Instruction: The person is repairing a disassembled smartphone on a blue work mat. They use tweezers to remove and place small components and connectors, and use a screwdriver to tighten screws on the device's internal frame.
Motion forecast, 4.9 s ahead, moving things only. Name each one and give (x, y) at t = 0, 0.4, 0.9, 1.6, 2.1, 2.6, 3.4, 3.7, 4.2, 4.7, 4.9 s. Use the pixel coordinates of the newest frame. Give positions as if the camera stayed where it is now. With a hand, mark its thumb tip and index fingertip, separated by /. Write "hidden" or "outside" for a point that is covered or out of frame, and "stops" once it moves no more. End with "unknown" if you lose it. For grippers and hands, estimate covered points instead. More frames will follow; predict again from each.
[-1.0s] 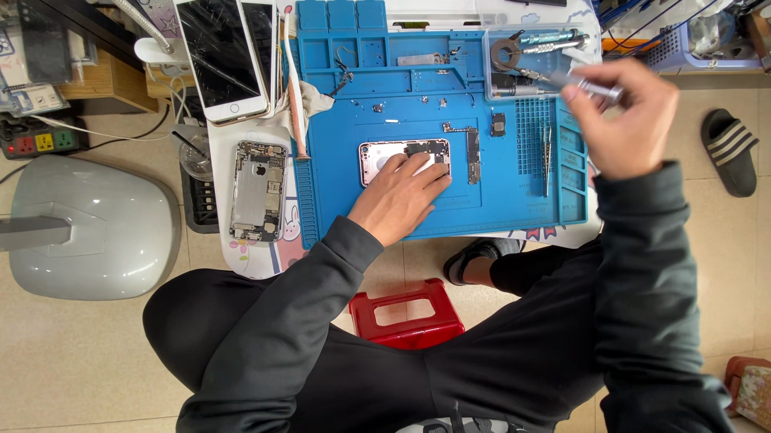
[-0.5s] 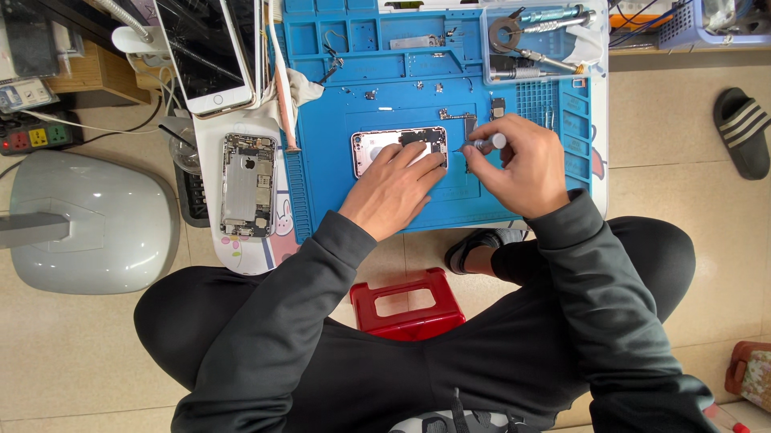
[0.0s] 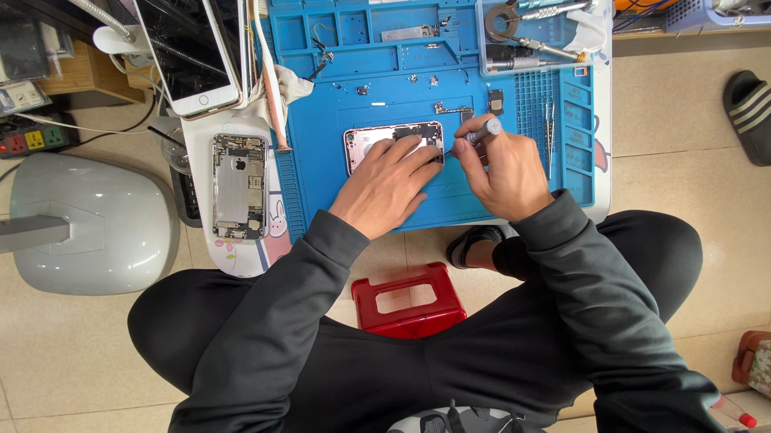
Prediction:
silver precision screwdriver: (478, 135) (471, 140) (468, 140) (459, 148) (435, 139) hidden hidden hidden (422, 135) (422, 135) (440, 136)
right hand: (461, 140)/(462, 136) (453, 145)/(455, 137) (451, 146)/(452, 138) (442, 140)/(449, 132) (438, 138)/(440, 129) (438, 141)/(446, 145) (434, 138)/(434, 130) (446, 137)/(437, 130) (442, 135)/(435, 130) (437, 134)/(430, 129) (444, 134)/(446, 121)

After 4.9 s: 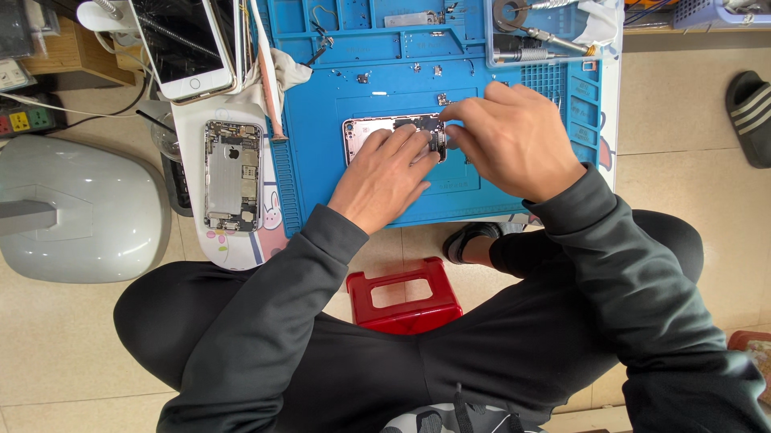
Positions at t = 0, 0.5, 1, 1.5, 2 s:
silver precision screwdriver: (443, 129) (566, 56) (569, 51) (576, 33) (580, 19)
left hand: (425, 183)/(433, 154) (410, 159)/(436, 153) stops
right hand: (447, 127)/(450, 114) (590, 20)/(576, 0) (596, 21)/outside (599, 13)/(584, 3) (588, 19)/(591, 9)

